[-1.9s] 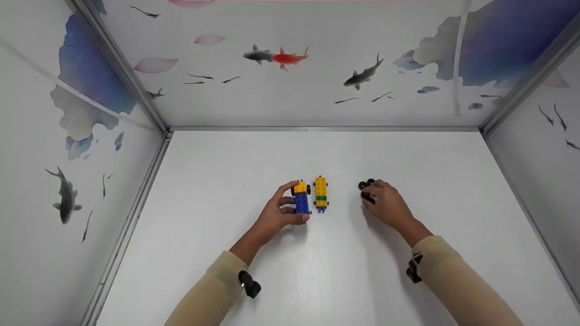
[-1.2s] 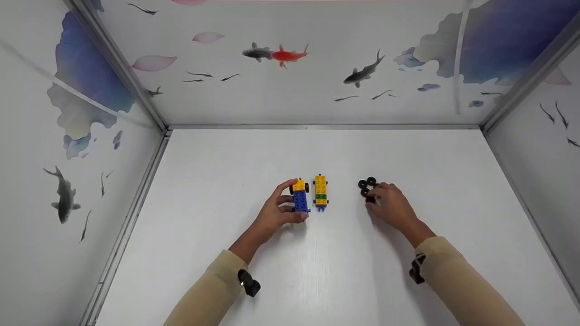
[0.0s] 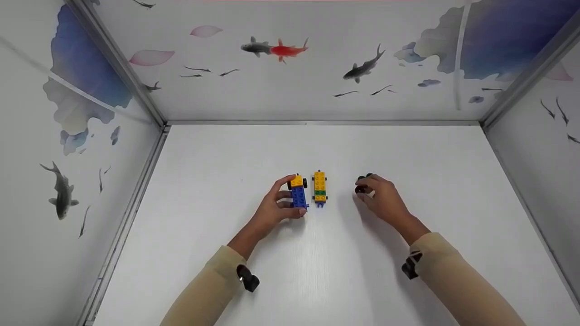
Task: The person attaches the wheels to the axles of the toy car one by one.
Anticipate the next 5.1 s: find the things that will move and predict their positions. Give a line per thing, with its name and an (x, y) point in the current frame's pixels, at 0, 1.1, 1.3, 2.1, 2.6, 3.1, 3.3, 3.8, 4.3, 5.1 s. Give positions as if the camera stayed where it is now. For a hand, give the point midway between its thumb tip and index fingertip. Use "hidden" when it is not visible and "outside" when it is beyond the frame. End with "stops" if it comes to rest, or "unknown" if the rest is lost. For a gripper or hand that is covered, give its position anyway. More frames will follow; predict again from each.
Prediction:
black toy wheel: (361, 189) (339, 192) (333, 194) (317, 201) (314, 204) stops
right hand: (361, 191) (339, 195) (335, 197) (319, 203) stops

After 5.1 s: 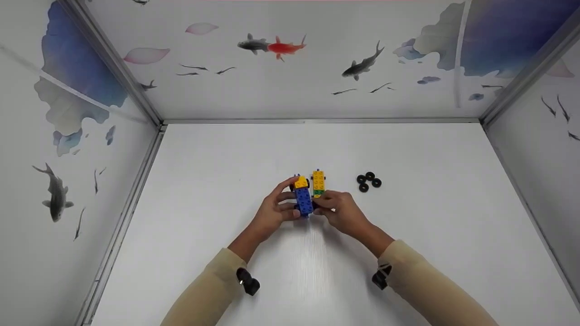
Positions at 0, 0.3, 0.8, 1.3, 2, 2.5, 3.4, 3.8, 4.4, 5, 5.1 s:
blue toy car with yellow front: (303, 195) (303, 195) (302, 195) (305, 195) (302, 196) (297, 194) (285, 186) stops
black toy wheel: (314, 206) (315, 205) (314, 205) (316, 204) (314, 205) (308, 205) (293, 196) (290, 197) (290, 196) hidden hidden
left hand: (304, 197) (304, 196) (304, 196) (305, 196) (304, 192) (309, 193) (295, 183) (293, 184) (299, 182) (324, 184) (327, 185)
right hand: (316, 206) (316, 206) (315, 206) (317, 206) (315, 206) (310, 208) (324, 203) (329, 203) (340, 201) (354, 196) (356, 196)

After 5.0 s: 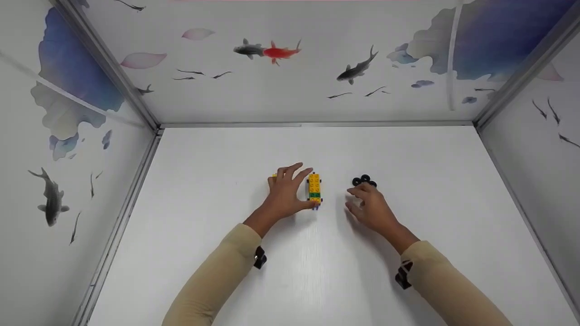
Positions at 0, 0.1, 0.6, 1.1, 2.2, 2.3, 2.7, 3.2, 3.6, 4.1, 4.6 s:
black toy wheel: hidden hidden hidden hidden (362, 198) (362, 197) (362, 198) (362, 199) (362, 198) (355, 193) (348, 189)
left hand: (319, 187) (322, 188) (329, 193) (328, 196) (328, 195) (327, 195) (327, 195) (323, 188) (321, 183) (311, 180) (309, 183)
right hand: (350, 199) (352, 198) (357, 196) (357, 196) (361, 201) (361, 200) (362, 201) (361, 201) (362, 200) (356, 195) (350, 189)

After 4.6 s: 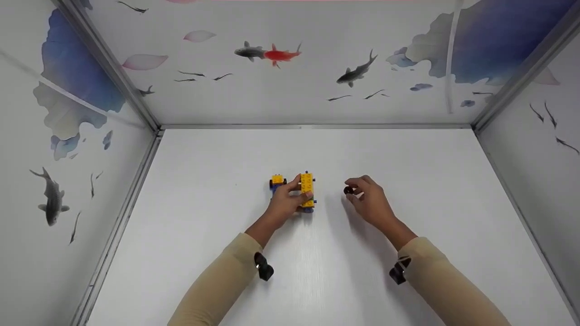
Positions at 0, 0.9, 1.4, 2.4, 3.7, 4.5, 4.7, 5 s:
black toy wheel: (348, 190) (332, 185) (326, 184) (322, 184) stops
right hand: (349, 191) (332, 188) (329, 186) (326, 186) (322, 191) (324, 188) (327, 187) (339, 185)

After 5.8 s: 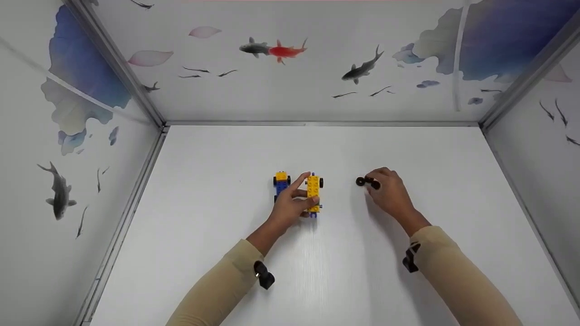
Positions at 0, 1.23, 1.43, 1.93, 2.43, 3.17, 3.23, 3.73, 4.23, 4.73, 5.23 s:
black toy wheel: (375, 185) (377, 189) (375, 188) (366, 187) (353, 186) (335, 190) (333, 191) (328, 195) (325, 198) stops
right hand: (370, 183) (377, 192) (376, 190) (368, 188) (354, 188) (337, 192) (336, 192) (330, 197) (327, 201) stops

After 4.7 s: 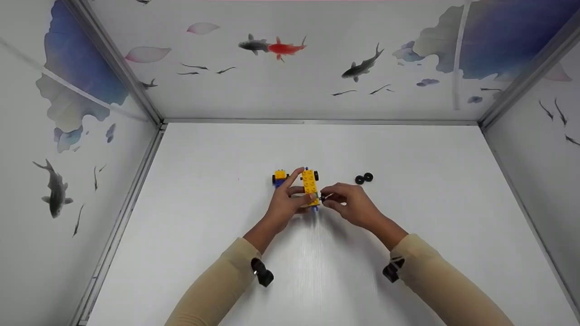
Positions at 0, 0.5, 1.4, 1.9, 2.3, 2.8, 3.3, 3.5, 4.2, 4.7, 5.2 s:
yellow toy car with green stripe: (310, 188) (310, 189) (312, 188) (313, 187) (313, 188) (311, 188) (317, 190) (318, 191) (321, 192) (319, 191) (323, 196)
black toy wheel: (316, 176) (317, 175) (318, 174) (320, 175) (320, 176) (317, 175) (325, 176) (326, 179) (330, 188) (333, 195) (332, 207)
black toy wheel: (323, 197) (324, 198) (322, 198) (323, 198) (324, 198) (321, 198) (326, 202) (327, 204) (323, 207) (311, 202) (309, 201)
left hand: (312, 181) (310, 182) (314, 185) (315, 185) (317, 186) (313, 185) (319, 186) (320, 189) (321, 192) (312, 186) (311, 186)
right hand: (326, 200) (326, 200) (324, 200) (325, 200) (325, 201) (325, 193) (323, 175) (321, 174) (324, 175) (332, 181) (332, 197)

